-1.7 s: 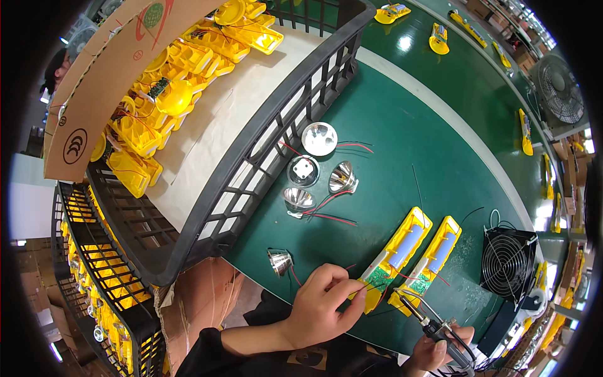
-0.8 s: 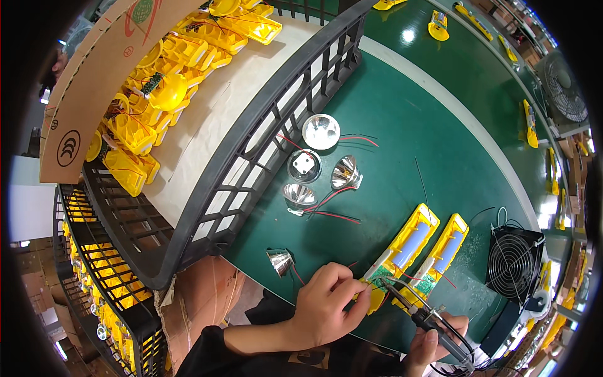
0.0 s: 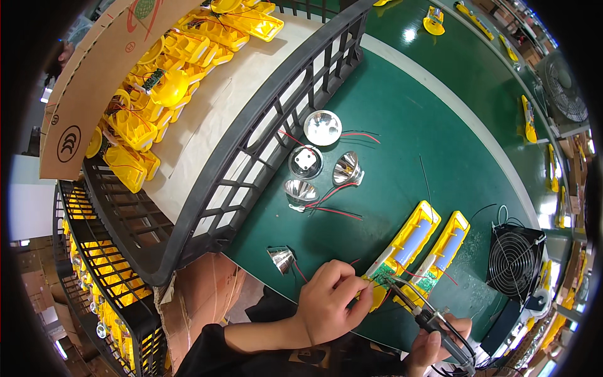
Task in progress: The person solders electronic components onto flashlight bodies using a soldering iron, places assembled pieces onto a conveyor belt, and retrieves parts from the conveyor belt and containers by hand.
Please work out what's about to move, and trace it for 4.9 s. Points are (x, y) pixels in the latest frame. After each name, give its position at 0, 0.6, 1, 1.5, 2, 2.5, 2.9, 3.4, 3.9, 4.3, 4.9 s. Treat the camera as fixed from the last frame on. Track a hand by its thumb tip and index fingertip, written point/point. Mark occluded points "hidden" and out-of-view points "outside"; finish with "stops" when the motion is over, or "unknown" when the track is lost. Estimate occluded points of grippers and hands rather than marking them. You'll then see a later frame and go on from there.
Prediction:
soldering iron: (437, 328) (451, 337) (456, 342) (458, 340) (454, 340) (445, 333) (444, 327) (445, 327) (447, 328) (456, 335) (479, 322)
yellow flashlight body: (403, 251) (403, 251) (403, 251) (403, 251) (403, 251) (403, 251) (403, 251) (403, 251) (403, 251) (403, 251) (434, 124)
silver reflector with wires: hidden (336, 300) (336, 299) (332, 296) (338, 295) (334, 287) (337, 287) (338, 288) (338, 287) (334, 286) hidden
right hand: (437, 334)/(446, 325) (455, 343)/(458, 334) (464, 348)/(464, 339) (463, 347)/(465, 339) (461, 347)/(459, 339) (448, 339)/(457, 329) (442, 332)/(458, 324) (443, 330)/(459, 322) (449, 333)/(460, 323) (465, 342)/(474, 333) (485, 331)/(480, 323)

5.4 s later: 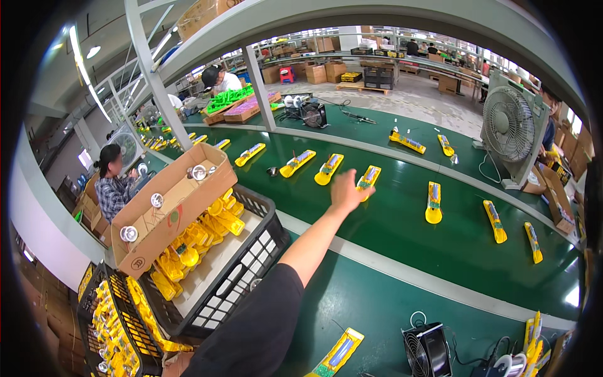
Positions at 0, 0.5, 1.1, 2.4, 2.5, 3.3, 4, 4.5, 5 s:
yellow flashlight body: (368, 181) (347, 178) stops
yellow flashlight body: (329, 169) (337, 175) (299, 356) (306, 357) stops
left hand: (362, 184)/(350, 173) (340, 190)/(325, 187) outside/(280, 359) (272, 368)/(270, 364) (275, 371)/(273, 366) (284, 373)/(276, 371) (283, 373)/(276, 371) (284, 373)/(278, 370) outside/(282, 374)

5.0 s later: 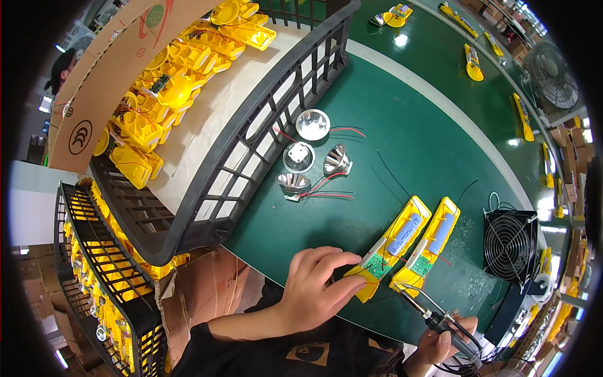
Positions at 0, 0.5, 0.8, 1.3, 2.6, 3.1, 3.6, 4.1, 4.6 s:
soldering iron: (441, 324) (433, 318) (429, 316) (429, 317) (470, 306) (465, 269) (473, 309) (450, 328) (448, 322)
yellow flashlight body: (391, 247) (391, 247) (391, 247) (391, 247) (419, 49) (422, 31) stops
yellow flashlight body: (473, 62) (473, 62) (473, 62) (473, 62) (473, 62) (457, 47) (440, 132) (395, 239) (395, 239)
left hand: (351, 285)/(359, 280) (358, 285)/(355, 285) (356, 286)/(353, 285) (356, 285)/(353, 284) (428, 73)/(416, 58) (449, 52)/(443, 46) (418, 153)/(412, 148) (332, 197)/(318, 185) (332, 197)/(332, 191)
right hand: (448, 333)/(450, 328) (440, 325)/(448, 318) (430, 323)/(442, 314) (430, 322)/(442, 313) (477, 320)/(476, 312) (484, 313)/(476, 307) (487, 334)/(478, 324) (466, 347)/(465, 336) (476, 335)/(462, 328)

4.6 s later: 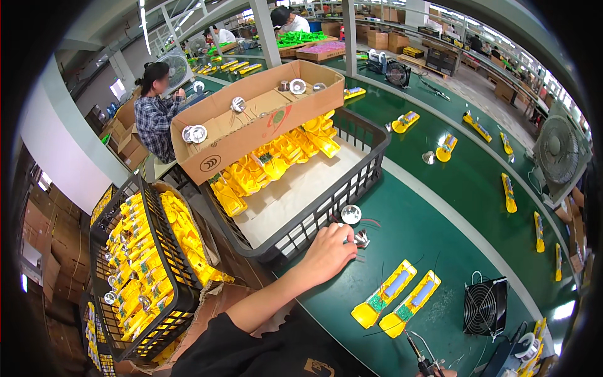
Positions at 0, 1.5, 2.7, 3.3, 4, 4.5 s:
soldering iron: (424, 362) (409, 345) (405, 345) (399, 346) stops
left hand: (353, 257)/(354, 254) (364, 314)/(358, 310) stops
right hand: (447, 371)/(437, 370) (410, 345)/(420, 349) (406, 345)/(417, 350) (397, 351)/(401, 347) (394, 357)/(399, 351) (399, 354)/(403, 349)

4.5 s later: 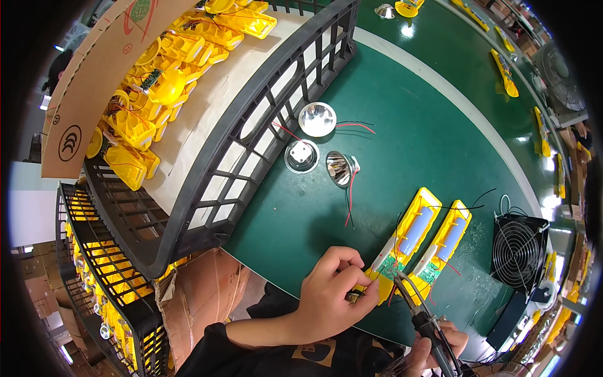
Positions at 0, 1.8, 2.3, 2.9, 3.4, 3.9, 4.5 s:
right hand: (427, 338)/(430, 327) (429, 340)/(443, 330) (419, 336)/(440, 328) (421, 337)/(442, 328) (434, 343)/(449, 335) (434, 343)/(448, 335) (438, 342)/(452, 330)

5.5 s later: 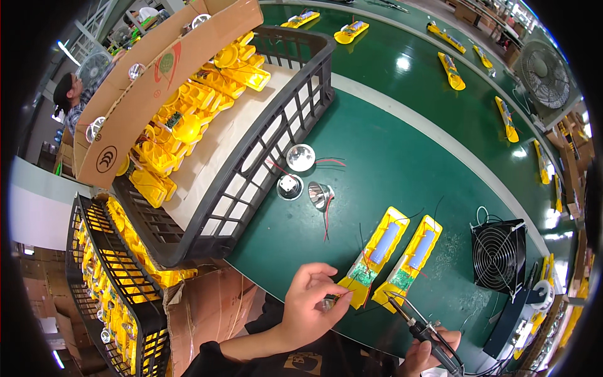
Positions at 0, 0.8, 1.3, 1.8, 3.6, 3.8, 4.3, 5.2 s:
soldering iron: (427, 336) (411, 330) (411, 329) (417, 329) (465, 322) (457, 328) (447, 342) (452, 346)
yellow flashlight body: (451, 71) (451, 71) (451, 71) (451, 71) (419, 149) (392, 219) (385, 254) (385, 254)
silver reflector with wires: (329, 303) hidden hidden hidden (409, 60) stops
silver reflector with wires: (301, 157) (301, 157) (301, 157) (301, 157) (301, 157) (301, 157) (309, 158) (329, 159)
left hand: (347, 294)/(343, 288) (354, 291)/(348, 288) (355, 290)/(349, 287) (354, 291)/(347, 287) (395, 164)/(390, 165) (356, 245)/(350, 245) (327, 147)/(324, 146) (327, 144)/(327, 143)
right hand: (424, 341)/(434, 335) (405, 338)/(423, 333) (404, 338)/(422, 333) (414, 338)/(431, 332) (479, 345)/(472, 338) (472, 349)/(466, 340) (458, 366)/(458, 349) (463, 359)/(461, 345)

